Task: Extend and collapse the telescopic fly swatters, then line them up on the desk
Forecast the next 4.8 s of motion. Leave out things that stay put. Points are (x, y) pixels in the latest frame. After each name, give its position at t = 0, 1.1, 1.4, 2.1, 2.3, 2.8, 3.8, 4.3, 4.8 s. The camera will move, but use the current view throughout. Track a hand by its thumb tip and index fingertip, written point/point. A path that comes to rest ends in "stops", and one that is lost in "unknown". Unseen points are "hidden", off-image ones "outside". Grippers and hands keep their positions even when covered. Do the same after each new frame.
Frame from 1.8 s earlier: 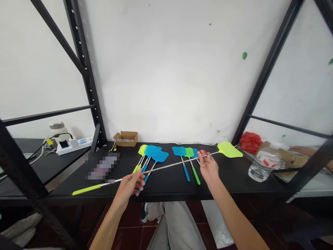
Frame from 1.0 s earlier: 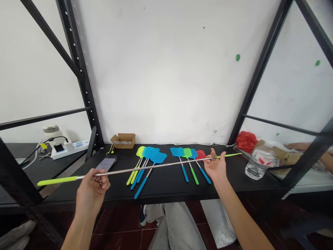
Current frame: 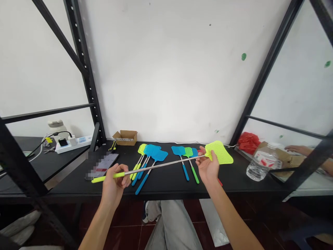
neon yellow telescopic fly swatter: (164, 165) (163, 175) (170, 169) (175, 161) stops
blue telescopic fly swatter: (151, 169) (151, 169) (151, 169) (149, 168) (151, 165) (173, 172) (170, 176) stops
left hand: (120, 163)/(127, 172) (146, 169)/(151, 176) (154, 170)/(158, 173) (146, 178)/(146, 176) (149, 176)/(150, 171) (166, 179)/(172, 180) (162, 188)/(157, 199) (166, 182)/(168, 191) (166, 182)/(166, 193)
right hand: (211, 151)/(203, 148) (178, 165)/(165, 167) (164, 171)/(162, 172) (176, 163)/(178, 165) (172, 162)/(172, 163) (178, 155)/(174, 158) (199, 144)/(197, 148) (197, 146)/(190, 148) (190, 150)/(190, 146)

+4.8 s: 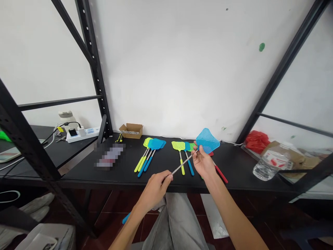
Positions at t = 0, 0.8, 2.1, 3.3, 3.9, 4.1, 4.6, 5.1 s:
blue telescopic fly swatter: (175, 171) (177, 169) (181, 163) (176, 155) (163, 158) (167, 160) (175, 163) (188, 160)
left hand: (173, 175)/(172, 185) (174, 174)/(174, 183) (170, 175)/(171, 186) (155, 166)/(157, 164) (114, 155)/(120, 170) (115, 158)/(117, 171) (151, 162)/(153, 179) (143, 163)/(143, 178)
right hand: (197, 145)/(197, 142) (192, 146)/(191, 148) (194, 142)/(193, 147) (213, 146)/(211, 146) (218, 146)/(214, 147) (220, 147)/(217, 150) (196, 152)/(192, 156) (206, 151)/(202, 156)

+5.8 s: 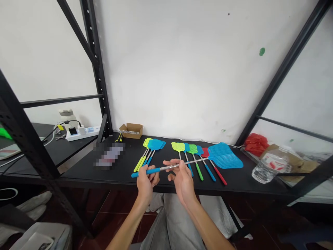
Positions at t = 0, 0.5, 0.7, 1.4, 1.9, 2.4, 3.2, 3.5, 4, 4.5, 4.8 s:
blue telescopic fly swatter: (187, 162) (178, 162) (179, 165) (181, 152) (173, 158) stops
blue telescopic fly swatter: (151, 156) (151, 156) (151, 156) (151, 156) (151, 156) (151, 156) (152, 156) (173, 161) (171, 168) (175, 168) (176, 164)
left hand: (149, 164)/(150, 180) (143, 163)/(142, 179) (150, 165)/(152, 180) (149, 167)/(149, 163) (145, 168)/(145, 165) (147, 172)/(145, 168) (146, 165)/(147, 164) (163, 171)/(166, 173) (171, 171)/(169, 182) (168, 176)/(163, 185) (163, 175)/(163, 178)
right hand: (181, 161)/(171, 161) (214, 152)/(203, 147) (200, 156)/(189, 150) (179, 152)/(179, 158) (174, 158)/(176, 159) (170, 164)/(170, 167) (173, 162)/(171, 166) (184, 151)/(179, 152) (174, 159)/(171, 163) (192, 144)/(192, 148) (192, 148)/(189, 150)

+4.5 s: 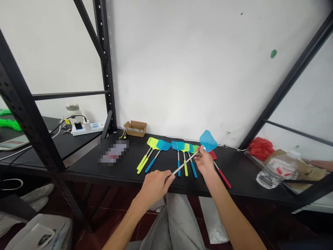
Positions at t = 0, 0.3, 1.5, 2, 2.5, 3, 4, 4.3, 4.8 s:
blue telescopic fly swatter: (180, 168) (181, 164) (180, 166) (183, 163) (190, 163) (174, 160) (179, 162) (181, 166) (183, 159)
left hand: (174, 175)/(168, 184) (169, 174)/(169, 177) (172, 174)/(170, 182) (168, 172)/(163, 182) (165, 176)/(162, 185) (132, 168)/(129, 170) (161, 171)/(151, 178) (180, 172)/(175, 183) (169, 169)/(170, 164)
right hand: (198, 145)/(198, 149) (199, 149)/(195, 151) (187, 158)/(184, 163) (205, 147)/(202, 150) (210, 147)/(209, 152) (243, 149)/(237, 149) (222, 148)/(213, 147) (193, 153)/(183, 151) (182, 152)/(180, 158)

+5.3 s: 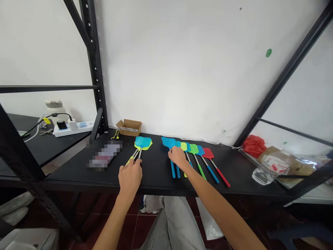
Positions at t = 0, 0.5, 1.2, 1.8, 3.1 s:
blue telescopic fly swatter: (139, 156) (157, 150) (173, 162) (175, 167) (179, 163)
left hand: (139, 165)/(141, 162) (152, 162)/(157, 157) (172, 168)/(174, 167) (176, 168)/(176, 179) (140, 179)/(130, 190)

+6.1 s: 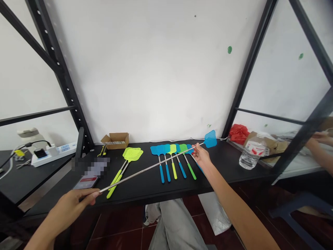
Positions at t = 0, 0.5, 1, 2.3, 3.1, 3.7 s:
blue telescopic fly swatter: (149, 168) (159, 166) (159, 160) (147, 160) (151, 163) (151, 163)
left hand: (99, 193)/(98, 198) (137, 179)/(136, 192) (151, 173)/(157, 178) (148, 173)/(149, 161) (129, 181)/(121, 174) (128, 183)/(127, 180)
right hand: (195, 142)/(195, 146) (177, 149)/(177, 151) (161, 155)/(160, 152) (180, 192)/(176, 184) (176, 237)/(172, 222) (171, 225)/(165, 214)

